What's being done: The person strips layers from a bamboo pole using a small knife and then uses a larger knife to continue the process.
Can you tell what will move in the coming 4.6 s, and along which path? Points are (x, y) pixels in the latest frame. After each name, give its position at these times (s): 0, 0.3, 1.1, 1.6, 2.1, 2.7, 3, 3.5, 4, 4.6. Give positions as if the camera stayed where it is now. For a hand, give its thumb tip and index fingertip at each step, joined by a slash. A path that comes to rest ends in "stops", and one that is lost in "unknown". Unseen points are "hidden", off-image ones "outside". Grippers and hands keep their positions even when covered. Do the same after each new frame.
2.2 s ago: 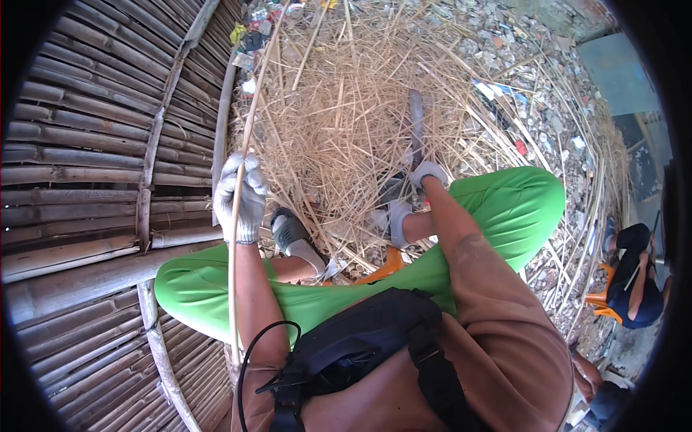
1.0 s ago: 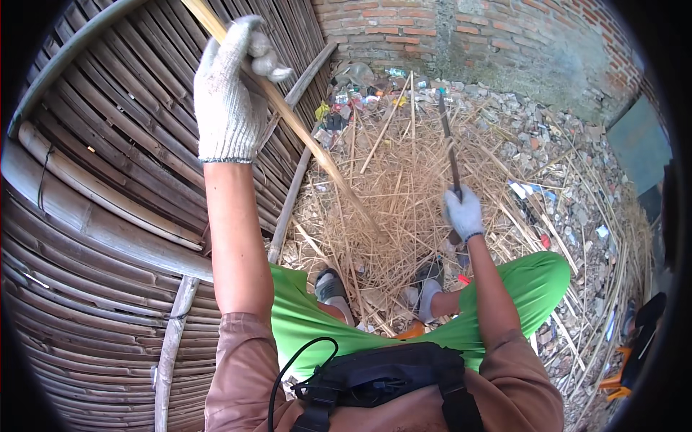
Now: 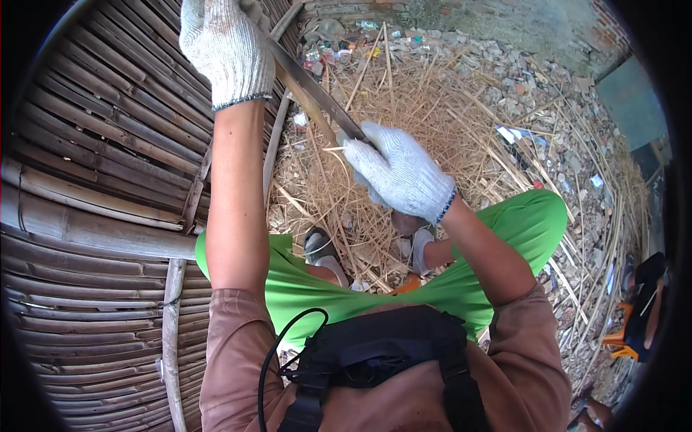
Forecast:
long bamboo strip: (308, 106) (309, 103) (309, 105) (304, 113) (318, 103) (329, 111) (331, 110) (318, 105) (313, 104) (321, 107)
machete with brown handle: (337, 114) (333, 123) (328, 122) (359, 86) (352, 117) (345, 126) (343, 130) (335, 124) (333, 124) (368, 177)
left hand: outside outside outside outside outside outside outside outside outside/(252, 1) outside
right hand: (347, 145)/(352, 155) (340, 154)/(344, 151) (334, 149)/(347, 153) (346, 111)/(343, 114) (360, 142)/(351, 151) (348, 154)/(352, 160) (338, 152)/(349, 155) (338, 160)/(344, 165) (340, 160)/(344, 174) (377, 191)/(383, 195)

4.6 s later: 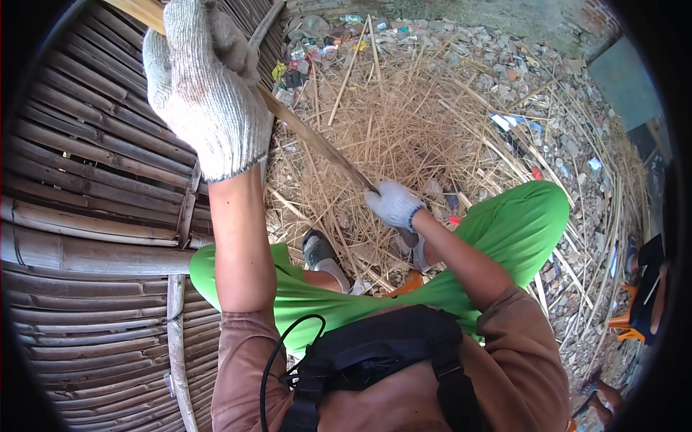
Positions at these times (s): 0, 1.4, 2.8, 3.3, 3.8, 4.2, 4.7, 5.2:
long bamboo strip: (294, 123) (273, 110) (302, 122) (300, 120) (298, 119) (283, 112) (293, 120) (292, 119)
machete with brown handle: (359, 178) (317, 126) (322, 147) (329, 127) (320, 132) (319, 129) (334, 140) (361, 175)
left hand: outside/(216, 5) outside/(196, 15) outside unknown
right hand: (369, 193)/(376, 196) (333, 154)/(332, 153) (344, 170)/(355, 179) (334, 155)/(339, 173) (329, 158)/(346, 165) (321, 154)/(327, 163) (339, 157)/(338, 179) (371, 203)/(380, 210)

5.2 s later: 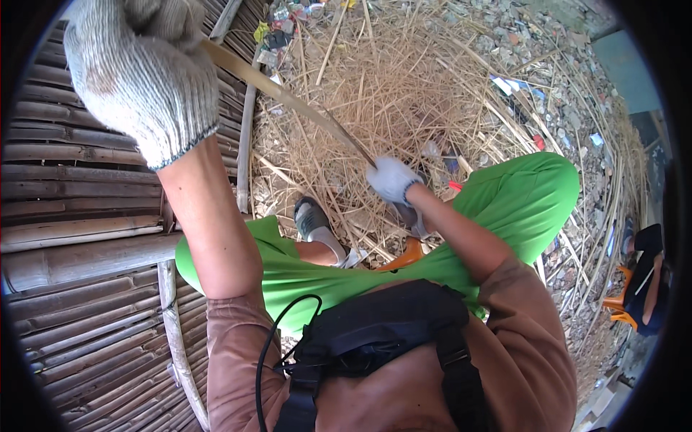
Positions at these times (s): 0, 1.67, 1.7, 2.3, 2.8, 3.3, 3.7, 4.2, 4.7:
long bamboo strip: (265, 84) (210, 121) (215, 118) (188, 126) (184, 139) (186, 157) (248, 219) (300, 158) (323, 156)
machete with brown handle: (357, 147) (355, 157) (350, 155) (335, 161) (378, 180) (381, 116) stops
small red utility knife: (455, 186) (455, 186) (455, 186) (455, 186) (455, 186) hidden hidden hidden (423, 96)
left hand: outside/(127, 8) (52, 127)/(53, 123) (56, 127)/(57, 123) (66, 117)/(74, 140) (67, 132)/(73, 148) unknown
right hand: (366, 169)/(375, 176) (351, 178)/(359, 187) (344, 177)/(351, 186) (334, 178)/(344, 183) (372, 197)/(380, 200) (405, 132)/(410, 137) (453, 183)/(459, 181) (448, 145)/(454, 147) (417, 103)/(423, 108)

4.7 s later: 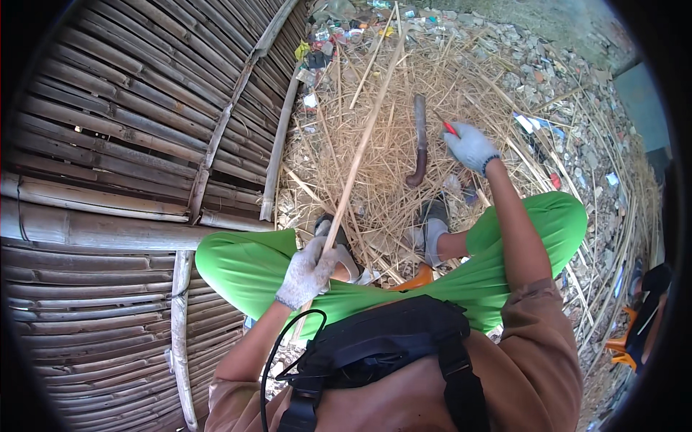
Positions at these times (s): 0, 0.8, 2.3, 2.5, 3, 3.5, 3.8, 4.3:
long bamboo strip: (353, 173) (386, 185) (368, 211) (368, 207) (374, 210) (365, 220) stops
small red utility knife: (450, 129) (411, 165) (386, 217) (387, 210) (414, 192) (373, 204) (359, 212) (371, 202)
left hand: (335, 253)/(334, 253) (360, 198)/(364, 201) (371, 229)/(372, 235) (370, 228)/(373, 232) (373, 233)/(379, 224) (357, 200)/(362, 199) (344, 201)/(352, 201) (338, 194)/(346, 191)
right hand: (443, 135)/(448, 140) (390, 156)/(395, 163) (382, 220)/(392, 218) (382, 213)/(392, 212) (399, 177)/(400, 185) (364, 208)/(365, 204) (368, 198)/(370, 203) (406, 173)/(411, 152)

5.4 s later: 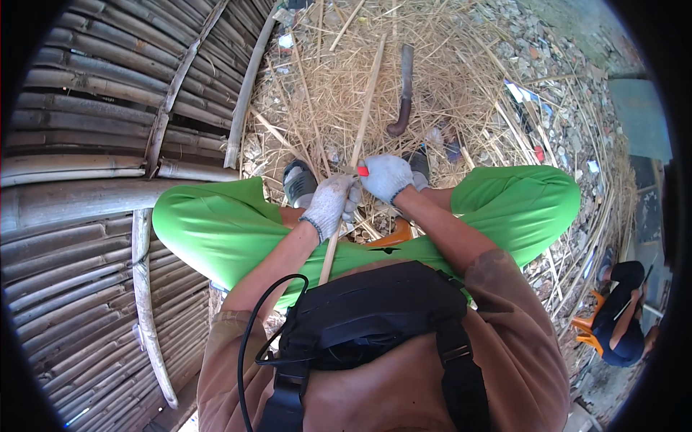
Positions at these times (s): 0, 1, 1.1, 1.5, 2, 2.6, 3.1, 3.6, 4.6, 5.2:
long bamboo strip: (355, 162) (404, 168) (387, 152) (364, 159) (366, 162) (364, 166) (362, 172) (424, 157) (405, 160) (428, 156)
small red utility knife: (362, 171) (440, 107) (428, 117) (376, 139) (368, 149) (375, 136) (360, 154) (536, 71) (385, 138) (518, 56)
left hand: (351, 177)/(355, 187) (361, 204)/(362, 218) (352, 190)/(356, 204) (343, 186)/(350, 201) (345, 185)/(350, 202) (336, 186)/(354, 195) (342, 197)/(351, 209) (330, 256)/(332, 267) (333, 208)/(345, 223) (301, 287)/(299, 278)
right hand: (363, 173)/(370, 173) (436, 105)/(438, 119) (417, 111)/(419, 124) (370, 143)/(379, 146) (365, 150)/(370, 149) (372, 136)/(381, 140) (368, 155)/(376, 154) (535, 72)/(541, 79) (387, 144)/(401, 137) (517, 55)/(520, 58)

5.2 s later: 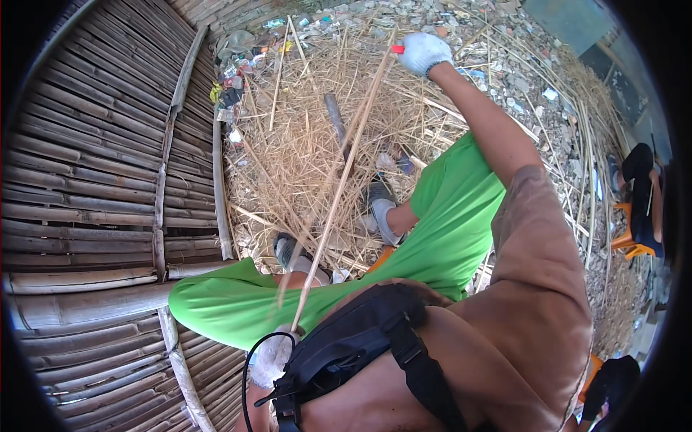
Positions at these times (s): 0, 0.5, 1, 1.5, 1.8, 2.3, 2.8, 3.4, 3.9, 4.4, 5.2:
long bamboo strip: (342, 186) (344, 184) (362, 180) (342, 178) (341, 196) (349, 191) (320, 182) (291, 171) (266, 176) (249, 183) (243, 175)
small red utility knife: (398, 50) (409, 42) (439, 41) (393, 52) (361, 72) (393, 68) (473, 37) (299, 92) (309, 58) hidden hidden
thin bamboo sliver: hidden hidden hidden (367, 112) (334, 67) (379, 74) (388, 35) (383, 65) (408, 30) (219, 57) hidden
left hand: (297, 332)/(297, 326) (290, 339)/(288, 335) (290, 329)/(295, 332) (308, 296)/(312, 288) (338, 212)/(340, 220) (314, 276)/(315, 268) (278, 323)/(279, 319) (289, 200)/(287, 190) (272, 222)/(288, 215) (267, 223)/(279, 213) (264, 227)/(277, 213)
right hand: (394, 51)/(402, 50) (414, 47)/(419, 45) (437, 40)/(442, 39) (385, 54)/(393, 56) (356, 75)/(369, 76) (387, 70)/(403, 64) (461, 40)/(472, 42) (280, 107)/(293, 96) (304, 73)/(325, 67) (397, 20)/(415, 19) (362, 175)/(362, 180)

